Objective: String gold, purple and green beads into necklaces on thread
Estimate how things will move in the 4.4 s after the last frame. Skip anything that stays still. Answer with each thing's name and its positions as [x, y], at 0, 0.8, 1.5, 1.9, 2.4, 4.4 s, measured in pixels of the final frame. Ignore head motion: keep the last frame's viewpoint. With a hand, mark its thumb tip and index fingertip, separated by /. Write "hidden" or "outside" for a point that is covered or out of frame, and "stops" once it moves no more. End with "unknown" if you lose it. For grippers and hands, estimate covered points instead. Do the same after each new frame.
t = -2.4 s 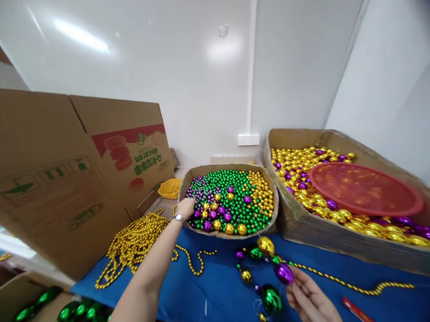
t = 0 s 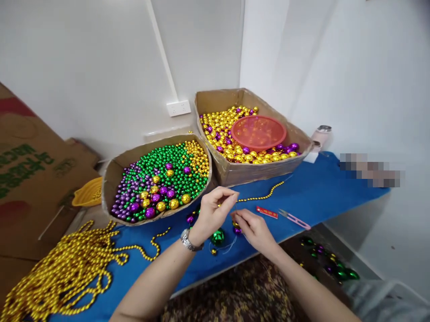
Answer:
partly strung bead necklace: [216, 234] [203, 212] [194, 216] [188, 215] [174, 222] [161, 225]
long needle with white thread: [232, 206] [263, 180] [289, 172] [309, 175] [263, 179] [220, 204]
medium purple bead: [237, 229] [232, 238] hidden hidden [163, 247] [163, 247]
medium gold bead: [224, 217] [248, 232] hidden hidden [183, 238] [183, 238]
left hand: [235, 197]/[238, 198] [213, 237]/[205, 230] [234, 237]/[233, 234] [189, 237]/[197, 230] [208, 258]/[214, 249] outside
right hand: [237, 215]/[230, 214] [266, 197]/[259, 200] [287, 187]/[281, 188] [304, 184]/[298, 185] [265, 200]/[260, 195] [234, 223]/[228, 220]

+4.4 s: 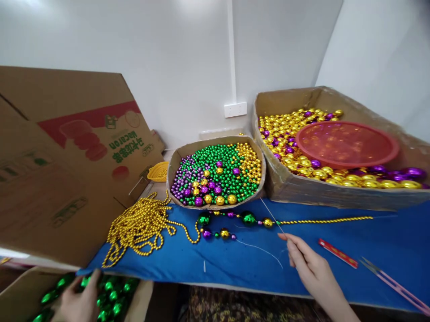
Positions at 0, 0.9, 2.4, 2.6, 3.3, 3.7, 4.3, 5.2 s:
long needle with white thread: [272, 216] [248, 242] [255, 250] [261, 247] [277, 241] [276, 236] [277, 242] hidden
large green bead: [86, 282] [216, 228] [239, 242] [246, 236] [266, 227] [265, 223] [269, 239] [277, 239]
small gold bead: hidden hidden hidden hidden hidden [247, 204] [259, 229] hidden
left hand: [99, 265]/[89, 271] [212, 219]/[219, 215] [236, 240]/[239, 224] [230, 209]/[234, 203] [251, 185]/[253, 183] [246, 204]/[248, 200] [257, 226]/[257, 228] [268, 227]/[269, 229]
right hand: [288, 244]/[279, 237] [277, 264]/[264, 253] [266, 260]/[256, 256] [273, 258]/[264, 254] [290, 253]/[280, 248] [290, 251]/[279, 245] [284, 248]/[276, 238] [270, 236]/[264, 227]

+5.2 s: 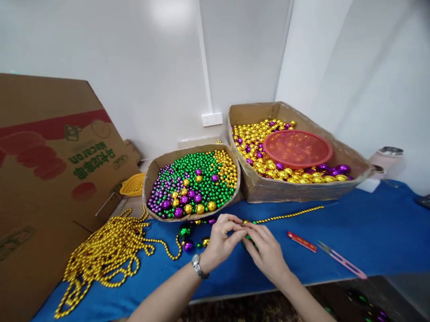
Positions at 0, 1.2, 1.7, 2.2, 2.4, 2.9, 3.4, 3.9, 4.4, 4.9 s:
partly strung bead necklace: [205, 223] [206, 224] [208, 225] [225, 223] stops
long needle with white thread: hidden [351, 202] [332, 197] [282, 208] [267, 211] [234, 235] [236, 235] [234, 238] [279, 209] [233, 244]
large green bead: [250, 240] hidden hidden [208, 240] stops
medium purple bead: hidden hidden hidden hidden [200, 197] [211, 215] [212, 219] [184, 207] [182, 215] [207, 222]
left hand: [243, 229]/[244, 231] [241, 257]/[241, 256] [221, 238]/[222, 228] [203, 199]/[203, 197] [205, 197]/[204, 195] [206, 211]/[208, 207] [210, 215]/[211, 207] [177, 204]/[180, 199] [177, 211]/[180, 204] [202, 218]/[203, 215]
right hand: [246, 237]/[241, 230] [334, 213]/[334, 218] [324, 216]/[322, 220] unknown

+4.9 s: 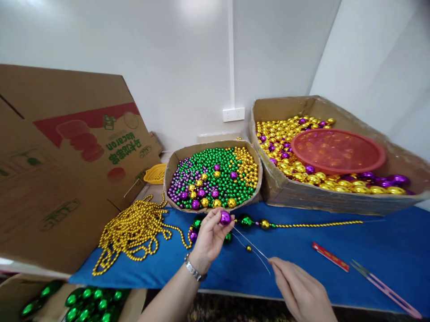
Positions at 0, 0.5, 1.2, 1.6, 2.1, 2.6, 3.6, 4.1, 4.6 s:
long needle with white thread: [251, 243] [253, 246] [254, 229] [258, 225] [255, 229] [255, 231] [251, 226] [251, 227] [255, 235]
medium purple bead: [225, 217] [236, 227] [266, 244] [272, 242] [267, 242] [266, 244] stops
small green bead: hidden hidden hidden [239, 185] [239, 211] [242, 215] [255, 230] stops
medium gold bead: hidden hidden hidden hidden hidden hidden [237, 207] [238, 209] [243, 219]
left hand: [220, 212]/[221, 210] [239, 227]/[233, 217] [240, 192]/[239, 192] [241, 187]/[243, 186] [237, 209]/[238, 205] [242, 215]/[241, 203] [236, 208]/[237, 199] [235, 207]/[234, 202] [248, 226]/[238, 208]
right hand: [278, 271]/[268, 261] [274, 266]/[263, 260] [281, 260]/[273, 253] [286, 257]/[277, 251] [283, 259]/[274, 250] [282, 259]/[273, 250] [280, 260]/[273, 251] [281, 262]/[271, 252] [278, 262]/[269, 253]

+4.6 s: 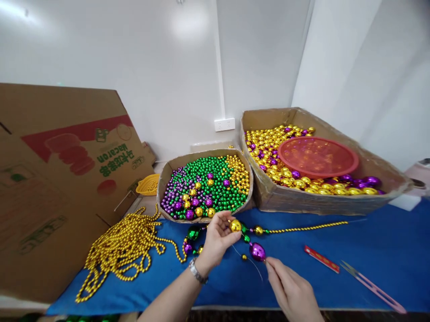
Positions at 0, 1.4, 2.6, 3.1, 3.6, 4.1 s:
long needle with white thread: [249, 242] [239, 221] [242, 224] [240, 224] [226, 230] [244, 247]
medium purple bead: [257, 252] [265, 253] [270, 257] [268, 257] [256, 258] [258, 258]
small green bead: [247, 239] [255, 241] [260, 245] [258, 245] [245, 249] [246, 248]
medium gold bead: [236, 226] [247, 232] [250, 235] [247, 234] [235, 240] [236, 239]
small purple bead: hidden hidden hidden hidden [216, 221] [226, 232]
left hand: [240, 234]/[231, 215] [220, 206]/[221, 200] [171, 208]/[174, 208] [173, 206]/[177, 201] [215, 219]/[218, 216] [225, 229]/[225, 223]
right hand: [271, 268]/[263, 260] [275, 257]/[267, 243] [281, 261]/[273, 247] [279, 261]/[271, 247] [267, 264]/[259, 249] [268, 263]/[260, 248]

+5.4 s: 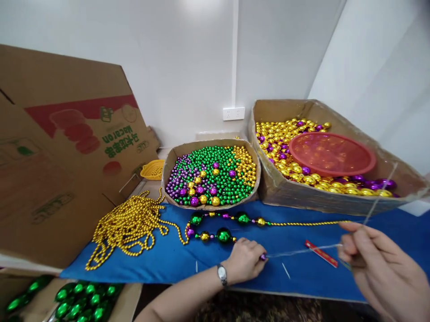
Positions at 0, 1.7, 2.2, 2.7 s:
long needle with white thread: [378, 198] [303, 210] [298, 212] [252, 234]
small purple bead: [263, 258] [245, 247] stops
right hand: [351, 228]/[339, 227] [296, 239]/[288, 232] [293, 243]/[284, 235] [266, 263]/[257, 252]

